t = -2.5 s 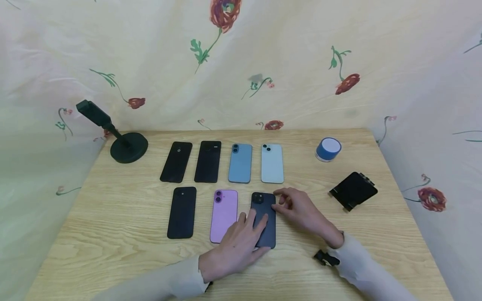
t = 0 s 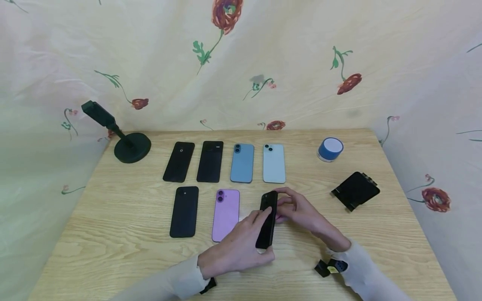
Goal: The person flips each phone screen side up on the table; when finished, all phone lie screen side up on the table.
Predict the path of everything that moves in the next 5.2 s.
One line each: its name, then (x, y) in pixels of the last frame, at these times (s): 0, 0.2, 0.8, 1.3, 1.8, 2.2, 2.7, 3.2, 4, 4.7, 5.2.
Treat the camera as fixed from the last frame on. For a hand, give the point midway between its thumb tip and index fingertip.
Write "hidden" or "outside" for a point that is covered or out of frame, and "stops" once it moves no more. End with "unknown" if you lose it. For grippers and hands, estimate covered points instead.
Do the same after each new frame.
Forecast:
left hand: (280, 226) (278, 225) (269, 214) (261, 209) (261, 211) (262, 213) (262, 214) (257, 216) (238, 223) (242, 226) (243, 225)
right hand: (282, 200) (282, 201) (277, 203) (277, 205) (279, 204) (281, 204) (281, 203) (272, 198) (249, 196) (244, 197) (243, 199)

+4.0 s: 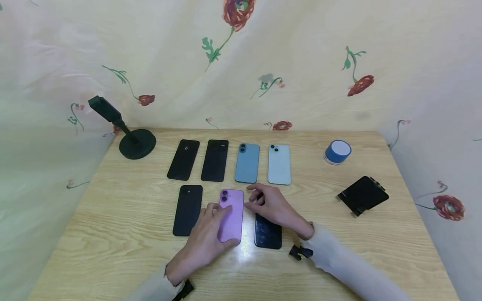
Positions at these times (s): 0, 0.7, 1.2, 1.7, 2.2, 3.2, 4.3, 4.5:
left hand: (243, 224) (246, 228) (247, 226) (247, 226) (246, 225) (242, 221) (235, 208) (233, 206)
right hand: (255, 197) (248, 198) (248, 199) (248, 199) (249, 199) (248, 198) (243, 205) (243, 204)

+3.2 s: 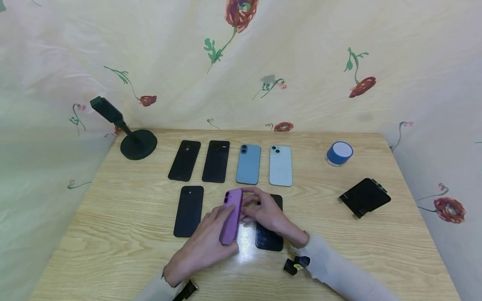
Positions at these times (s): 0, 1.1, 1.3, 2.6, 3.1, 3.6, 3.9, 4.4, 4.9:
left hand: (243, 222) (236, 209) (234, 207) (225, 209) (226, 210) (226, 212) (224, 211) (213, 210) (204, 210)
right hand: (249, 199) (245, 206) (244, 205) (245, 205) (245, 204) (244, 202) (233, 200) (219, 196) (210, 194)

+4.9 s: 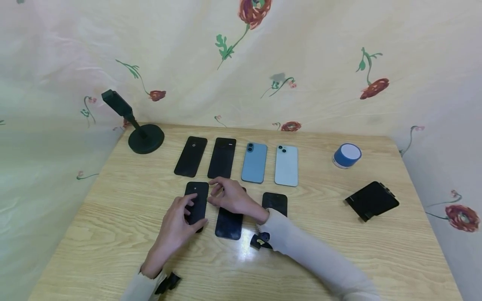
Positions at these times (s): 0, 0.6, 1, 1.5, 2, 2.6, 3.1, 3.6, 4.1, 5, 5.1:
left hand: (209, 207) (207, 214) (207, 213) (206, 213) (206, 213) (204, 212) (201, 212) (197, 209) (192, 207) (187, 207) (187, 208)

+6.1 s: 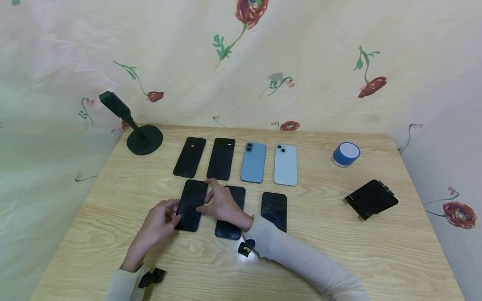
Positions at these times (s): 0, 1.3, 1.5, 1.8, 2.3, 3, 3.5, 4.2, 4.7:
left hand: (187, 210) (209, 196) (222, 193) (240, 188) (268, 182) (294, 176) (302, 177) stops
right hand: (209, 194) (231, 183) (242, 179) (259, 176) (287, 171) (307, 158) (309, 153) (304, 151) (303, 152)

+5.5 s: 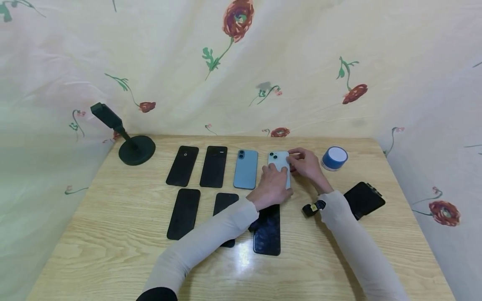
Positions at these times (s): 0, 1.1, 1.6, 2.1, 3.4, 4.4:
left hand: (296, 182) (294, 170) (293, 168) (288, 167) (279, 173) (281, 177)
right hand: (296, 155) (294, 161) (291, 166) (290, 168) (294, 172) (296, 173)

